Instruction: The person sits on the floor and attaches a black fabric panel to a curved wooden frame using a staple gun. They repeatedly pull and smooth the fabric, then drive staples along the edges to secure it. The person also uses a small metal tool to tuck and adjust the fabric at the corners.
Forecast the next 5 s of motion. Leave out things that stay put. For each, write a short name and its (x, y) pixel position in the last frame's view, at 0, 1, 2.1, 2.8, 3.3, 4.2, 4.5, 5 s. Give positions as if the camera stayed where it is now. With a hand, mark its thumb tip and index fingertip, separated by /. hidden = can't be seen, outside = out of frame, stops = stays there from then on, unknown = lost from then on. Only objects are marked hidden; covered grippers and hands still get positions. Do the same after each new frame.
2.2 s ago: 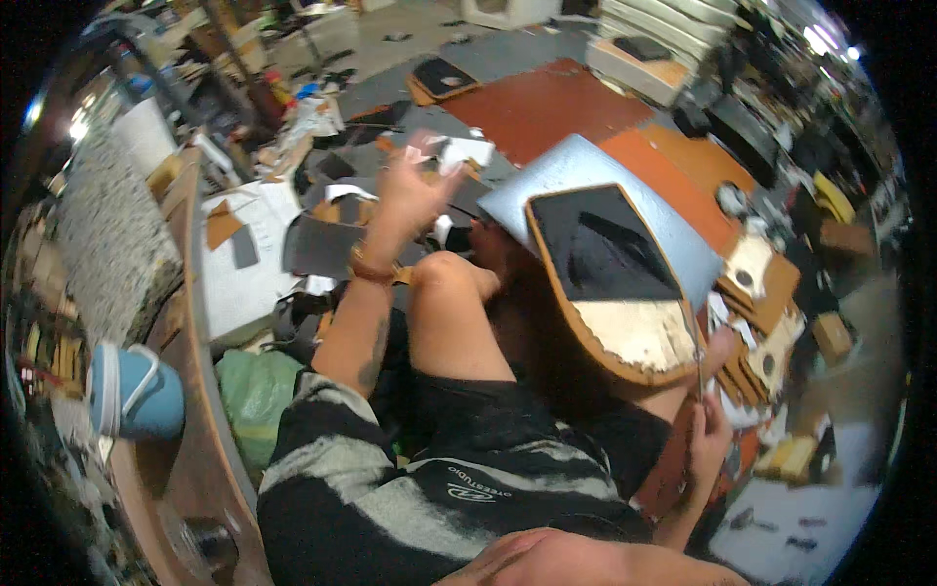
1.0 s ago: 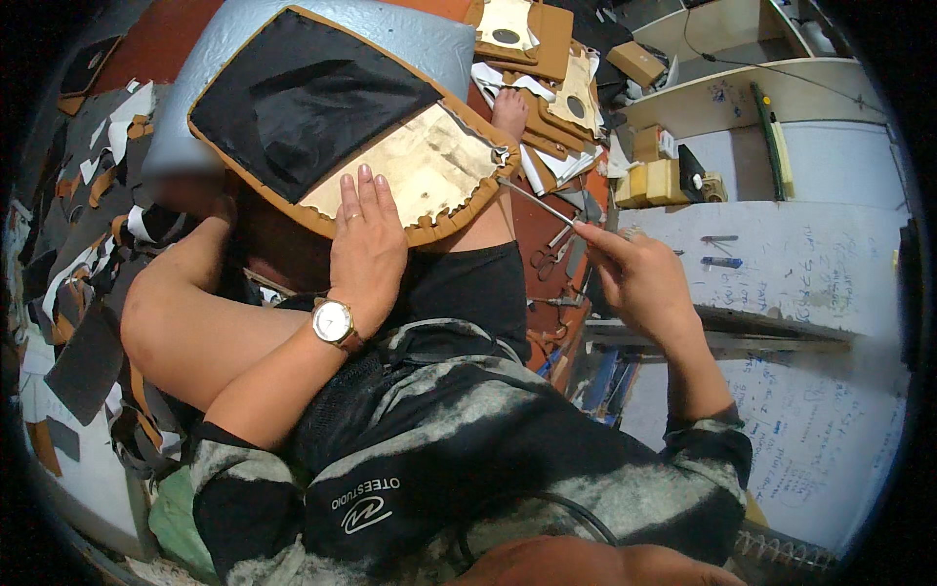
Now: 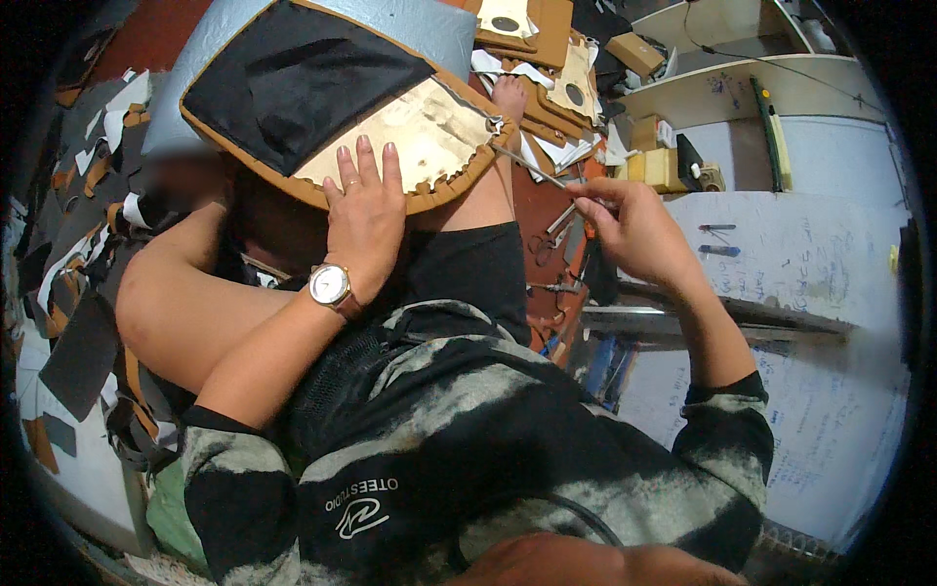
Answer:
curved wooden seat panel with tan trim and black fabric: (343, 105) (339, 109) (340, 111) (339, 113) (340, 111) (341, 106) (334, 104) (322, 118)
thin metal prying tool: (556, 183) (555, 194) (525, 210) (527, 212) (560, 194) (521, 201) (520, 201) hidden
left hand: (376, 188)/(382, 146) (382, 191)/(382, 149) (367, 201)/(372, 158) (365, 200)/(372, 156) (367, 199)/(374, 156) (414, 210)/(397, 145) (506, 152)/(491, 133) (56, 170)/(48, 170)
right hand: (580, 208)/(573, 191) (573, 223)/(563, 205) (532, 248)/(537, 223) (529, 250)/(537, 220) (574, 216)/(577, 199) (533, 220)/(515, 211) (536, 228)/(524, 212) (572, 269)/(568, 272)

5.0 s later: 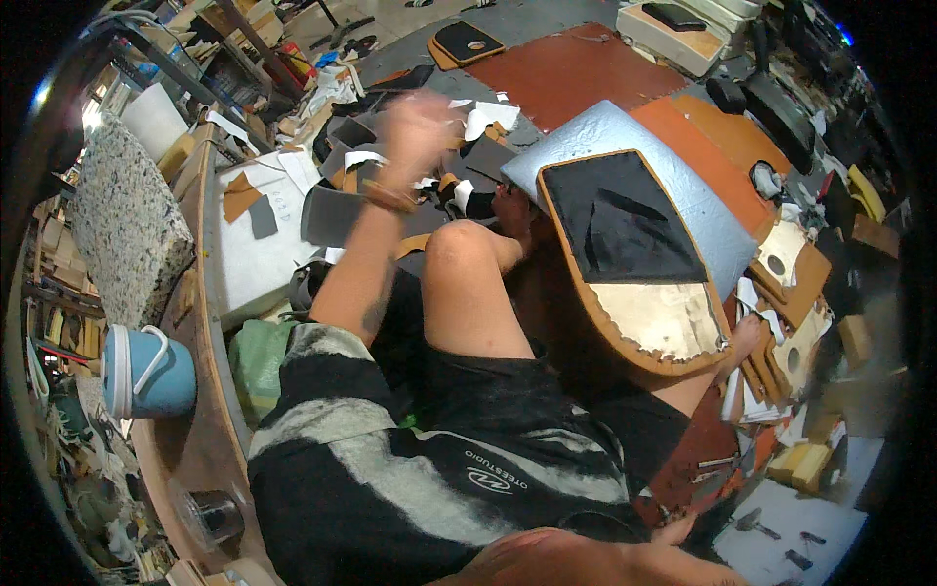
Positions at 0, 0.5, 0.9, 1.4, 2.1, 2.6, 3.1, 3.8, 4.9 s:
curved wooden seat panel with tan trim and black fabric: (632, 261) (649, 264) (647, 277) (641, 282) (642, 235) (625, 232) (622, 209) (627, 204) (636, 284)
left hand: (463, 123)/(453, 114) (681, 313)/(676, 310) (688, 357)/(686, 346) (657, 374)/(651, 368) (664, 294)/(661, 288) (650, 329)/(649, 313) (654, 287)/(648, 269) (666, 284)/(666, 264) (686, 401)/(686, 383)
right hand: (689, 505)/(685, 508) (715, 394)/(739, 373) (691, 367)/(713, 336) (666, 388)/(669, 375) (674, 326)/(676, 297) (659, 332)/(664, 313) (664, 297)/(663, 269) (672, 286)/(676, 273) (698, 393)/(699, 387)

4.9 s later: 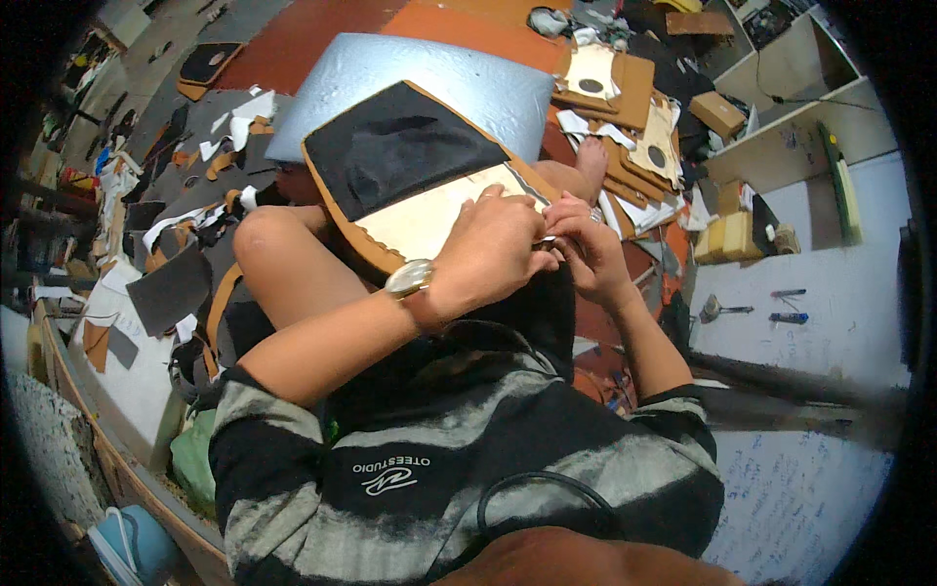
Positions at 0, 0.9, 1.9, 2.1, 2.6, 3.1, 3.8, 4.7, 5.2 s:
curved wooden seat panel with tan trim and black fabric: (422, 179) (447, 180) (437, 178) stops
yellow pneumatic staple gun: hidden hidden hidden hidden (601, 294) (596, 289) (598, 275) stops
left hand: (545, 256)/(536, 238) (532, 240)/(521, 210) (534, 240)/(507, 157) (536, 240)/(512, 158) stops
right hand: (556, 240)/(551, 234) (547, 232)/(544, 220) (528, 375)/(534, 376) (556, 354)/(564, 353) (575, 315)/(578, 292) (575, 308)/(575, 290) (579, 300)/(576, 279) stops

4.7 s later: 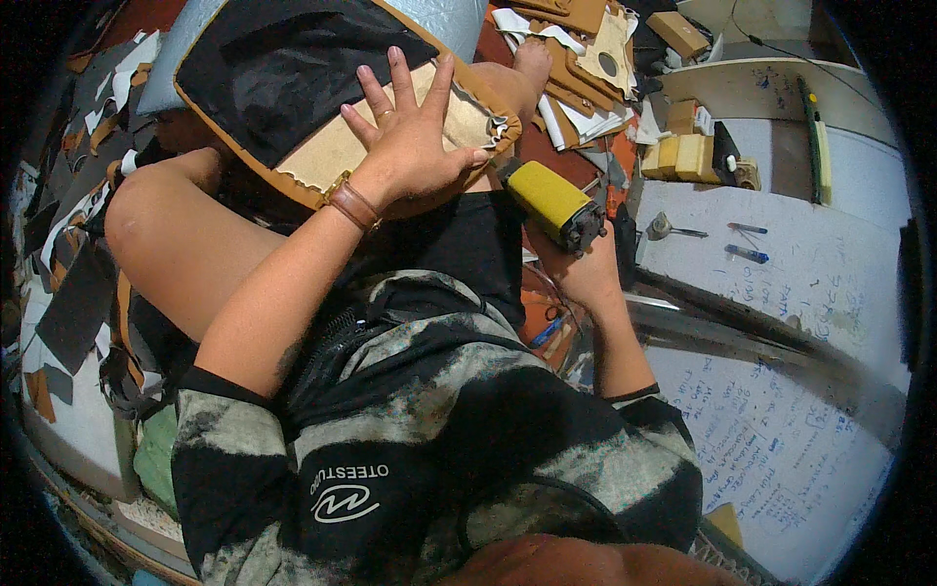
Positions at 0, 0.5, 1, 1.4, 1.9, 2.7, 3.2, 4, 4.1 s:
curved wooden seat panel with tan trim and black fabric: (340, 96) (340, 96) hidden hidden hidden (338, 95) (335, 94) (373, 82) (380, 73)
yellow pneumatic staple gun: (553, 202) (556, 201) (554, 200) (558, 200) (556, 203) (573, 201) (544, 188) hidden hidden
right hand: (531, 234)/(528, 211) (532, 229)/(530, 203) (533, 237)/(532, 216) (531, 230)/(531, 207) (530, 231)/(527, 208) (539, 229)/(540, 204) (522, 221)/(528, 196) (534, 172)/(524, 171) (535, 155)/(520, 156)

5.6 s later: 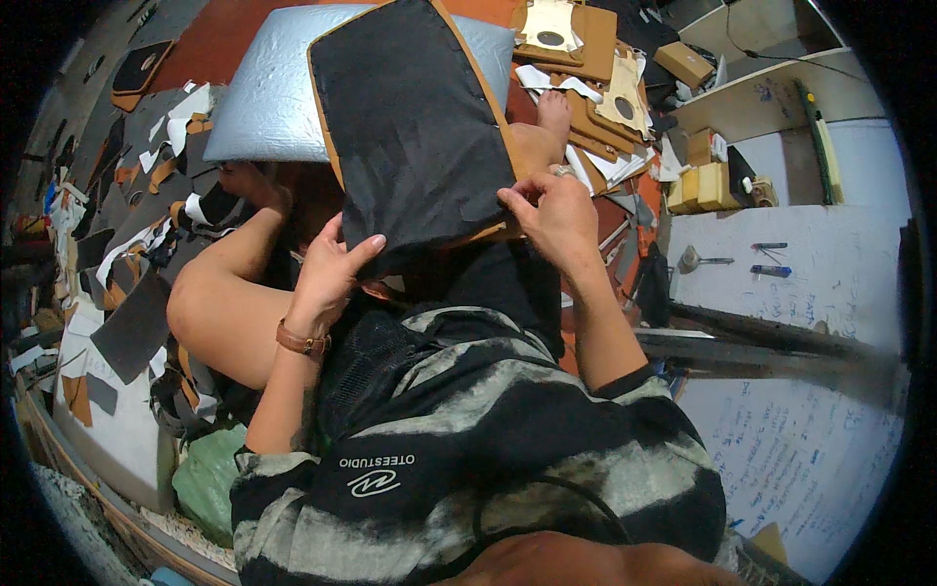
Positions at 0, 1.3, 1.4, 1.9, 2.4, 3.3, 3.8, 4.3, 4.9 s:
left hand: (382, 238)/(362, 208) (418, 247)/(446, 220) (421, 250)/(448, 224) (435, 224)/(458, 198) (470, 230)/(491, 170) (472, 227)/(507, 199) (465, 225)/(504, 198) (466, 222)/(505, 197) (487, 215)/(515, 189)
right hand: (504, 192)/(518, 188) (542, 222)/(522, 206) (541, 224)/(520, 206) (543, 200)/(524, 182) (539, 200)/(515, 189) (540, 221)/(528, 200) (539, 339)/(542, 342) (530, 331)/(537, 334) (622, 273)/(628, 244)

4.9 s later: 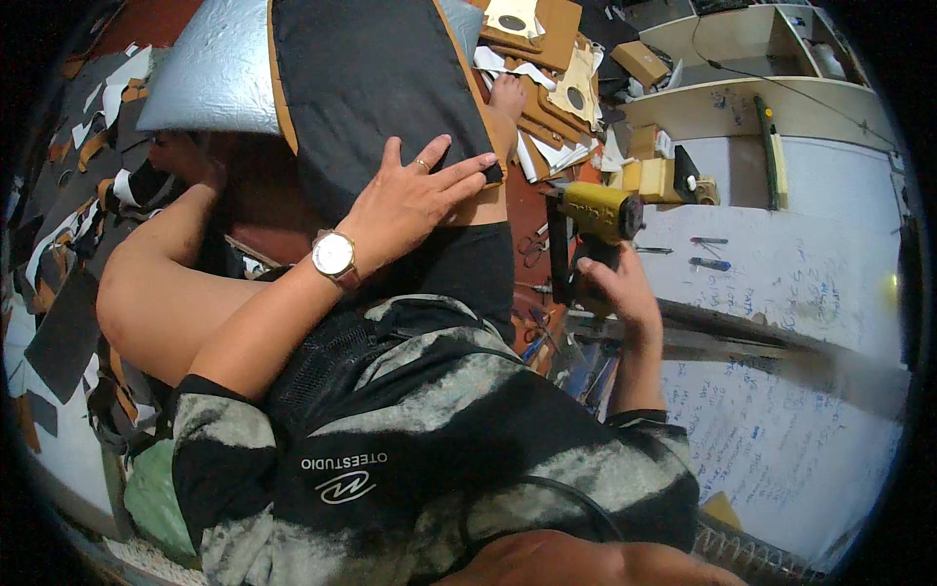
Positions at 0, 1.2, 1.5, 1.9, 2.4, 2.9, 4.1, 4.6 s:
curved wooden seat panel with tan trim and black fabric: (381, 105) (382, 94) (383, 93) (397, 76) (401, 79) (399, 81) (382, 76) (393, 77)
yellow pneumatic staple gun: (594, 217) (553, 160) (573, 135) (589, 186) (592, 182) (596, 178) (537, 138) (588, 100)
left hand: (446, 200)/(478, 174) (452, 206)/(476, 180) (463, 197)/(486, 168) (458, 182)/(467, 128) (392, 194)/(412, 161) (386, 209)/(396, 196) (401, 204)/(418, 181) (485, 181)/(497, 117)
right hand: (578, 265)/(583, 237) (563, 219)/(564, 200) (579, 190)/(578, 176) (577, 219)/(574, 225) (474, 299)/(477, 278) (584, 217)/(580, 198) (556, 181)/(551, 171) (587, 139)/(576, 128)

